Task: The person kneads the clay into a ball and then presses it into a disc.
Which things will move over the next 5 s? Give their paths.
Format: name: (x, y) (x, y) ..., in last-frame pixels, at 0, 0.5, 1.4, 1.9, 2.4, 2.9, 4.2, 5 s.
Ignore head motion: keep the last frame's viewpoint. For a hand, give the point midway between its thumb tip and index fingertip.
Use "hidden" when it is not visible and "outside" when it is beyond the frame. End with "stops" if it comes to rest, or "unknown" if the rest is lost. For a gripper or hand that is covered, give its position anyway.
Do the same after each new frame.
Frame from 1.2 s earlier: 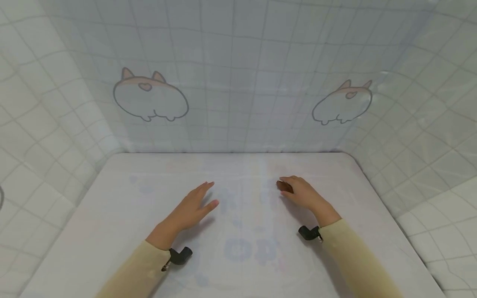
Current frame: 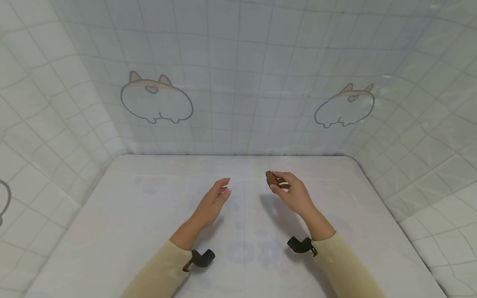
brown clay lump: (272, 180) (261, 178) (239, 184) (236, 189) (236, 193) (244, 194) (243, 200) (251, 201)
left hand: (223, 186) (228, 178) (227, 169) (222, 167) (223, 168) (231, 173) (225, 170) (234, 176)
right hand: (265, 180) (255, 177) (234, 184) (229, 188) (243, 171) (252, 157) (243, 173) (256, 161)

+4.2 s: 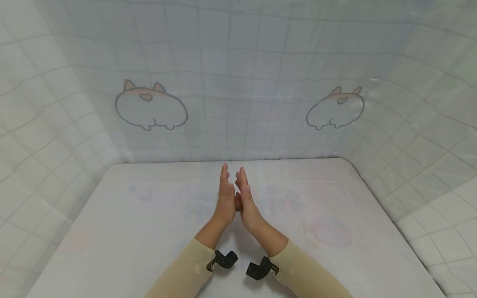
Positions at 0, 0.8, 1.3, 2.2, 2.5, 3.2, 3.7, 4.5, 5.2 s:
brown clay lump: (238, 202) (246, 203) (242, 201) (243, 206) (247, 203) (242, 204) (242, 204) (250, 203) (242, 205)
left hand: (221, 173) (229, 179) (224, 173) (229, 176) (233, 179) (223, 178) (224, 170) (235, 182) (222, 174)
right hand: (239, 175) (251, 164) (244, 171) (246, 174) (251, 163) (238, 171) (244, 177) (250, 161) (239, 175)

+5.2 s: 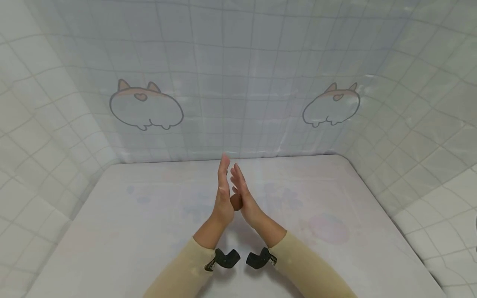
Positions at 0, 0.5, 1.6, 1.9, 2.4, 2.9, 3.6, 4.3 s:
left hand: (216, 172) (221, 170) (226, 182) (216, 173) (222, 171) (227, 181) (209, 167) (218, 172)
right hand: (233, 172) (238, 175) (239, 166) (234, 174) (241, 171) (240, 162) (229, 176) (235, 173)

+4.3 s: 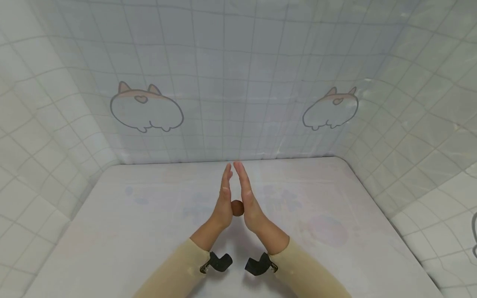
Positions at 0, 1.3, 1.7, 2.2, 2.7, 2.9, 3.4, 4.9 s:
right hand: (238, 176) (232, 183) (236, 178) (237, 172) (230, 181) (234, 180) (242, 168) (241, 167)

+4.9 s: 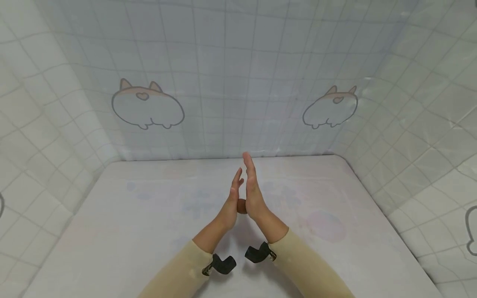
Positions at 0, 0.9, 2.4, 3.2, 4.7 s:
left hand: (229, 177) (219, 175) (218, 173) (221, 173) (211, 166)
right hand: (242, 166) (235, 170) (234, 172) stops

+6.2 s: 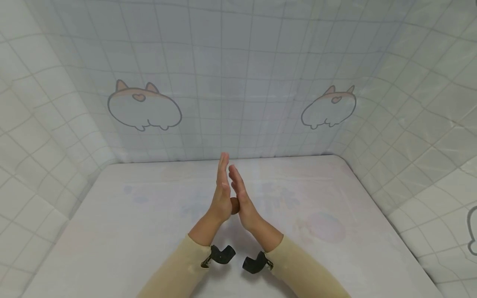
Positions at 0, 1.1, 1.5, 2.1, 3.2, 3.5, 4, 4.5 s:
left hand: (219, 170) (226, 182) (216, 177) (206, 167) (214, 173) (205, 166) (222, 180) (220, 185)
right hand: (231, 177) (240, 164) (230, 174) (228, 179) (229, 177) (226, 181) (235, 169) (236, 172)

